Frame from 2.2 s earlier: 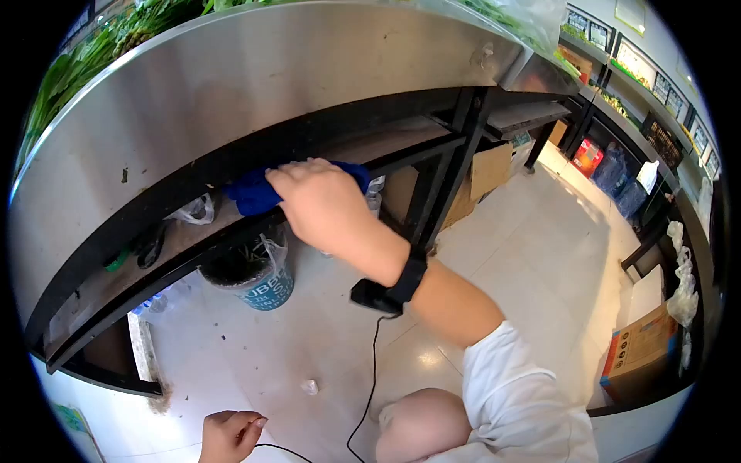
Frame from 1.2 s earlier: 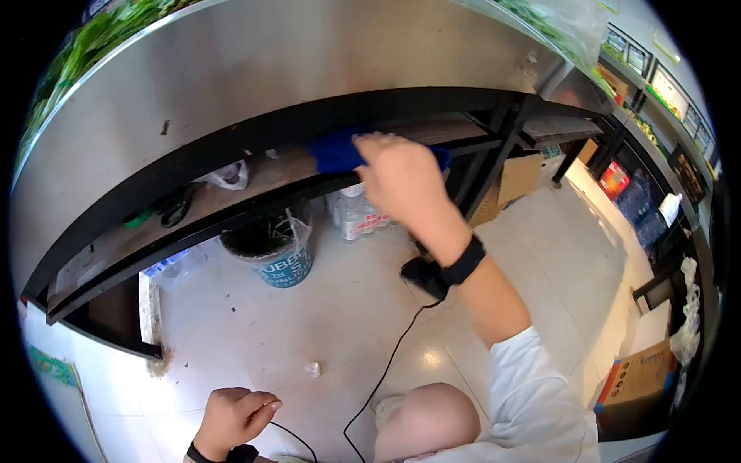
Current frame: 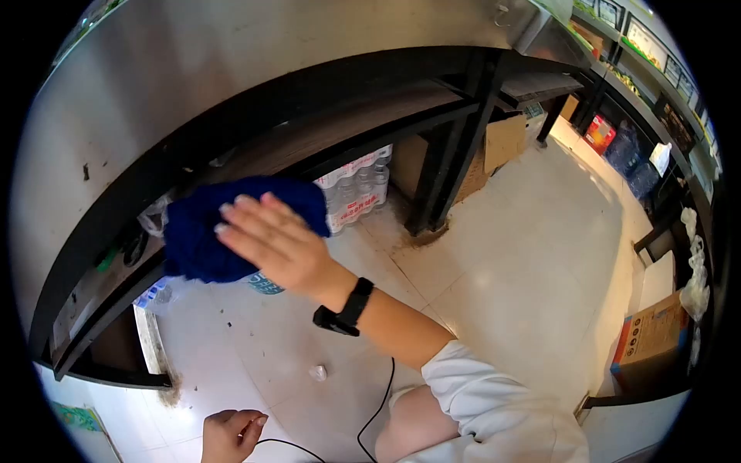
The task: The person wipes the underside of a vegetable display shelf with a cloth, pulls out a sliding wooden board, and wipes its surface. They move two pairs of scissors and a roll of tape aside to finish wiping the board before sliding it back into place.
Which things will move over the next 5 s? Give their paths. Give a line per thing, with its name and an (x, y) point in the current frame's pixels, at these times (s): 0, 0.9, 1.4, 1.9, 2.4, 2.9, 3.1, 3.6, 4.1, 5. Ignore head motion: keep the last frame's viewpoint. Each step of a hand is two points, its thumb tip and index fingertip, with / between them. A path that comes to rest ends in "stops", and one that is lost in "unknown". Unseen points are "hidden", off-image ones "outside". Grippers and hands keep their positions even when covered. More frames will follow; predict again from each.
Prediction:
blue cloth: (237, 226) (301, 178) (297, 171) (155, 277) (255, 202) (153, 303) (266, 195) (101, 338) (163, 273) (158, 381)
left hand: (261, 419)/(260, 420) (163, 258)/(163, 228) (160, 253)/(157, 217) (215, 432)/(215, 435) (198, 420)/(202, 421) (194, 427)/(201, 432) (186, 428)/(194, 432) (139, 442)/(152, 447) (131, 462)/outside (101, 439)/(116, 437)
right hand: (254, 236)/(225, 224) (320, 197)/(300, 163) (318, 187)/(305, 157) (165, 294)/(141, 288) (280, 226)/(254, 201) (173, 314)/(147, 313) (290, 224)/(274, 193) (117, 356)/(94, 354) (185, 284)/(158, 276) (145, 372)/(149, 359)

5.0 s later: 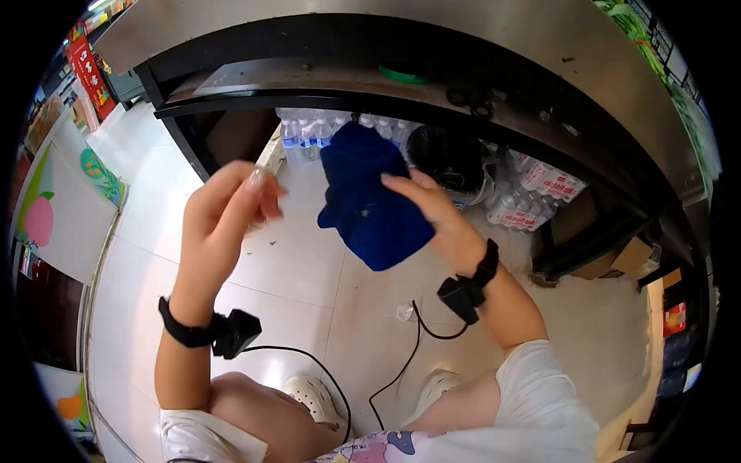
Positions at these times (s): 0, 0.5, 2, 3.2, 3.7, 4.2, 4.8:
blue cloth: (373, 199) (423, 213) (506, 195) (601, 171) (553, 137) (414, 109) (596, 158)
left hand: (256, 178)/(275, 199) (395, 238)/(411, 215) (353, 230)/(353, 223) (491, 94)/(464, 97) (409, 252)/(390, 247) (399, 307)/(373, 303) (384, 315)/(363, 309)
right hand: (386, 179)/(373, 175) (446, 183)/(418, 180) (525, 198)/(509, 173) (610, 190)/(617, 170) (562, 149)/(567, 129) (358, 86)/(363, 78) (601, 165)/(606, 151)

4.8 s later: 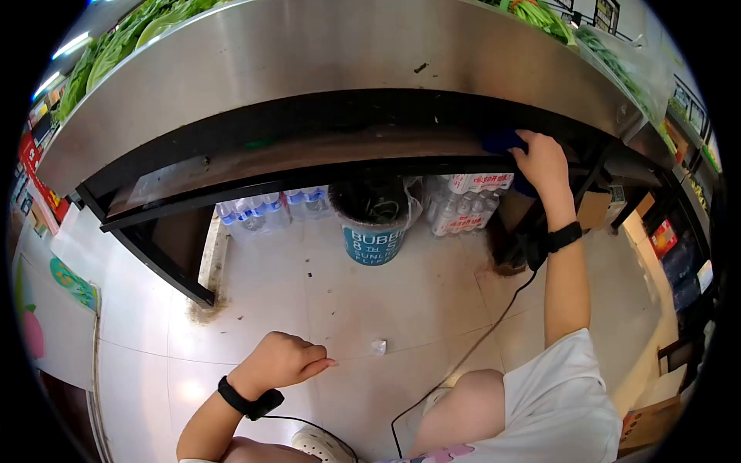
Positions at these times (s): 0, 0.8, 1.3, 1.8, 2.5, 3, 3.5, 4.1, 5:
blue cloth: (505, 144) (342, 151) (548, 146) (486, 144) (570, 150) (556, 152) (488, 150) (459, 153) (483, 175)
wooden board with black edge: (347, 152) (347, 152) (347, 152) (347, 152) (347, 152) (347, 152) (347, 152) (355, 158) (364, 183)
left hand: (331, 365)/(313, 364) (336, 359)/(318, 360) (341, 360)/(324, 361) (360, 357)/(343, 356) (366, 355)/(350, 354) (363, 355)/(347, 354) (352, 362)/(340, 360) (266, 188)/(284, 198) (264, 228)/(277, 254)
right hand: (512, 149)/(514, 132) (361, 158)/(360, 153) (555, 154)/(555, 142) (455, 151)/(446, 137) (576, 155)/(576, 147) (556, 162)/(556, 151) (468, 155)/(469, 138) (457, 166)/(450, 142) (491, 203)/(481, 170)

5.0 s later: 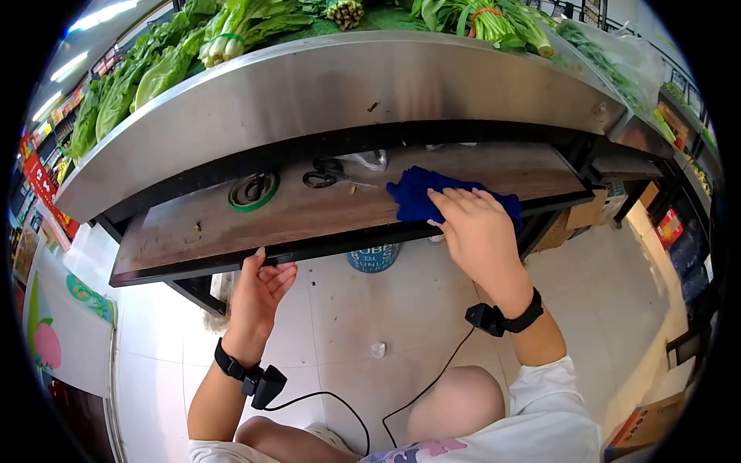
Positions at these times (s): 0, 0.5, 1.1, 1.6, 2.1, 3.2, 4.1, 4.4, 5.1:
blue cloth: (440, 194) (427, 180) (508, 160) (479, 166) (437, 163) (574, 187) (548, 156) (517, 156) (540, 156)
wooden board with black edge: (353, 199) (360, 204) (366, 203) (362, 200) (376, 200) (396, 202) stops
left hand: (259, 250)/(270, 271) (252, 250)/(272, 260) (252, 252)/(269, 257) (254, 250)/(270, 254) (250, 251)/(267, 264) (243, 254)/(260, 265) (299, 248)/(321, 244) (300, 252)/(319, 250) (301, 255)/(318, 255)
right hand: (449, 219)/(437, 190) (440, 195)/(429, 166) (513, 166)/(511, 146) (496, 182)/(483, 160) (460, 169)/(438, 149) (587, 201)/(577, 178) (555, 162)/(553, 150) (527, 170)/(521, 145) (549, 170)/(541, 143)

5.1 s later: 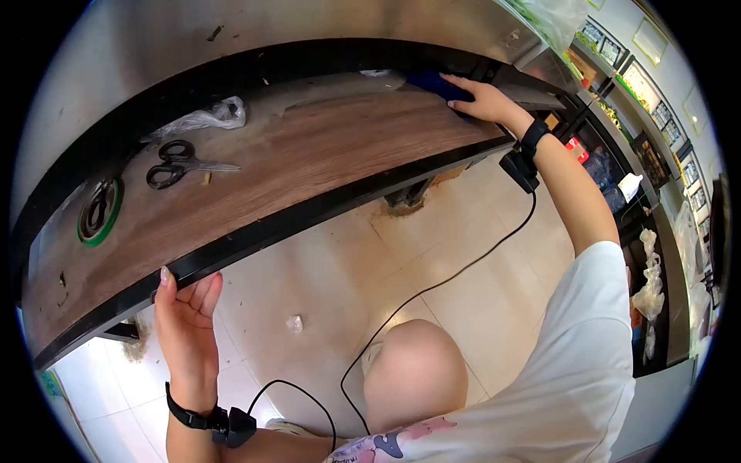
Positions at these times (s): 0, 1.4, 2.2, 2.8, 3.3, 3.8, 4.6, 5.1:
blue cloth: (440, 87) (354, 89) (419, 92) (422, 89) (455, 86) (460, 93) (467, 103) (381, 99)
wooden board with black edge: (272, 166) (256, 177) (231, 206) (292, 194) (309, 175) (285, 189) (297, 229) (293, 235)
left hand: (161, 273)/(183, 263) (165, 276)/(189, 262) (166, 283)/(193, 268) (173, 323)/(193, 298) (189, 322)/(210, 298) (193, 336)/(216, 316) (231, 380)/(251, 358) (234, 385)/(247, 358)
right hand: (451, 100)/(440, 72) (378, 104)/(359, 86) (422, 87)/(400, 72) (451, 107)/(425, 85) (484, 106)/(455, 82) (484, 115)/(461, 93) (473, 106)/(471, 86) (400, 108)/(382, 82)

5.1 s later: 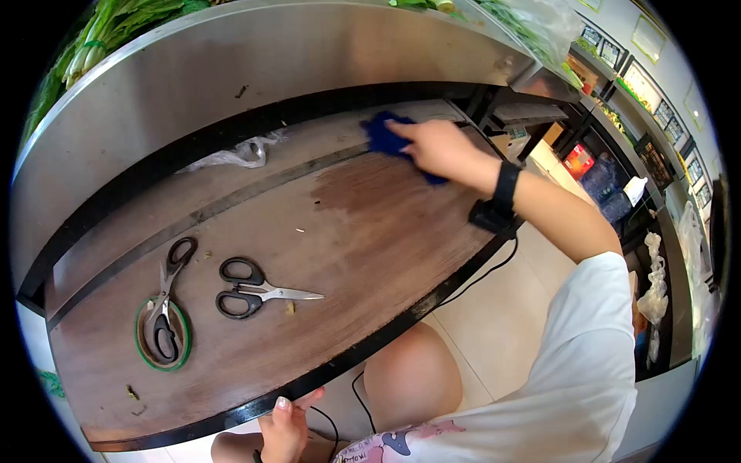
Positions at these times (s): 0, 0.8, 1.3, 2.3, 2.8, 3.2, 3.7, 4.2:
blue cloth: (394, 139) (460, 120) (280, 198) (255, 202) (278, 232) (264, 207) (396, 233) (404, 234)
wooden board with black edge: (322, 266) (328, 268) (300, 283) (270, 302) (259, 300) (259, 298) (244, 308) (258, 301)
left hand: (274, 395)/(282, 372) (275, 398)/(287, 374) (285, 397)/(287, 371) (289, 407)/(303, 370) (291, 405)/(306, 369) (293, 404)/(309, 370) (293, 408)/(308, 370) (302, 415)/(328, 377)
right hand: (411, 147)/(394, 123) (469, 129)/(458, 108) (311, 193)/(266, 188) (292, 191)/(242, 189) (315, 219)/(265, 221) (297, 194)/(249, 203) (434, 252)/(389, 231) (438, 288)/(429, 281)

